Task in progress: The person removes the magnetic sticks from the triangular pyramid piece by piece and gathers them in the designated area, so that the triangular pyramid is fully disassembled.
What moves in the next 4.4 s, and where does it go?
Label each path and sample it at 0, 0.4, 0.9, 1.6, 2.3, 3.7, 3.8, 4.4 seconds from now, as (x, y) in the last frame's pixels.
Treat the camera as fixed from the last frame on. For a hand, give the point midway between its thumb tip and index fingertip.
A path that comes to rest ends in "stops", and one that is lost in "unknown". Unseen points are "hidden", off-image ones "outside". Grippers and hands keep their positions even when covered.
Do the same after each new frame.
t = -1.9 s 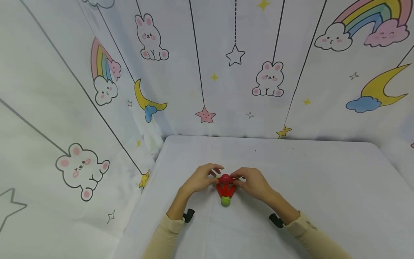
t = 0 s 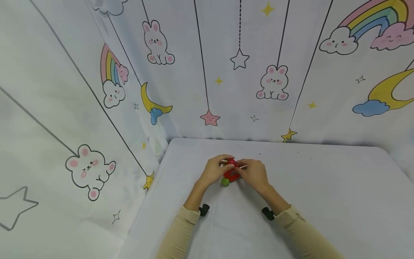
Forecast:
red magnetic ball: (232, 163) (231, 162) (226, 160) (216, 159) (212, 166) (214, 168) stops
left hand: (235, 162) (235, 162) (230, 161) (219, 160) (213, 165) stops
right hand: (236, 167) (235, 166) (239, 165) (251, 165) (263, 169) (246, 165) (244, 165) (228, 166)

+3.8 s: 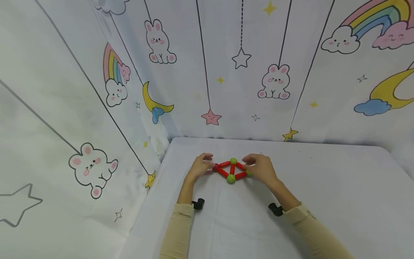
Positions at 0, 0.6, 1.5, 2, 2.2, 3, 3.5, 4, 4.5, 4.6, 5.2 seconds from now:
red magnetic ball: (215, 167) (215, 168) (215, 168) (215, 168) (215, 168) (214, 167) (204, 157) (201, 157) (201, 154) stops
left hand: (215, 161) (217, 162) (217, 163) (218, 163) (218, 163) (216, 162) (205, 153) (202, 154) (201, 150) stops
right hand: (245, 164) (229, 165) (222, 169) (222, 169) (222, 169) (222, 171) (222, 173) (226, 172) (232, 174) stops

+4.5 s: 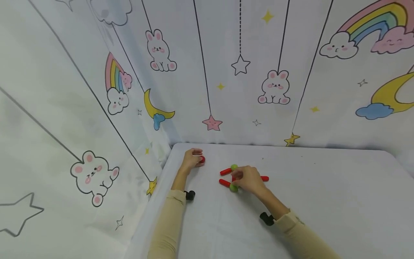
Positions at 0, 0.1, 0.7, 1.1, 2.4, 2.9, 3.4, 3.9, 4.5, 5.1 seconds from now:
left hand: (203, 156) (202, 155) (203, 155) (201, 154) (219, 170) (223, 174) stops

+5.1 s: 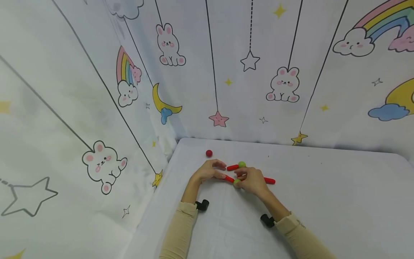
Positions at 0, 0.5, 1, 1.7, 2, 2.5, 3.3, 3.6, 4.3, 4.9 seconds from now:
red magnetic stick: (229, 179) (229, 179) (223, 174) (209, 166) (203, 163) (199, 163) stops
left hand: (227, 172) (227, 171) (221, 168) (205, 160) (200, 159) (196, 158) (194, 158) (196, 156) (214, 162) (229, 171)

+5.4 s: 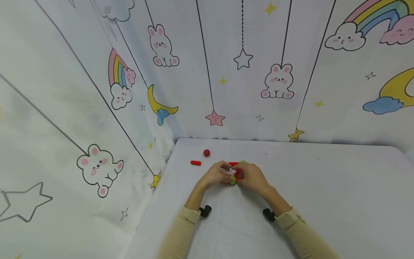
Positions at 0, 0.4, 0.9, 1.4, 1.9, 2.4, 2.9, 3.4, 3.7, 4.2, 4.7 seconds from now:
red and green magnetic pyramid: (239, 173) (239, 173) (240, 173) (241, 173) (243, 173) (243, 173) (243, 173) (243, 173) (243, 173) (243, 173) (249, 177)
green magnetic ball: (232, 181) (232, 180) (232, 179) (233, 179) (227, 169) (225, 164) (225, 158) (225, 155) (224, 153) (224, 153) (219, 150)
left hand: (233, 174) (235, 175) (235, 175) (235, 173) (226, 165) (226, 159) (225, 154) (225, 151) (224, 149) (225, 149) (220, 150)
right hand: (237, 176) (236, 176) (236, 177) (237, 175) (240, 177) (240, 176) (241, 175) (241, 176) (240, 176) (240, 174) (248, 170)

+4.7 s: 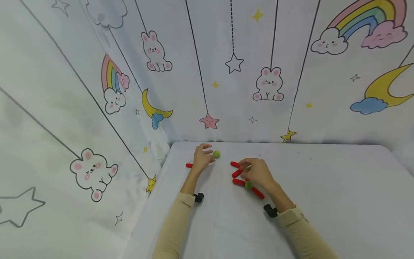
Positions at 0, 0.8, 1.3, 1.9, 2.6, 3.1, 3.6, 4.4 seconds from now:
red magnetic stick: (239, 183) (238, 182) (240, 183) (241, 184) (241, 184) (225, 175) (210, 169) (196, 169)
left hand: (214, 152) (231, 170) (242, 179) (239, 178) (236, 178) (222, 170) (206, 165) (191, 164)
right hand: (242, 171) (247, 177) stops

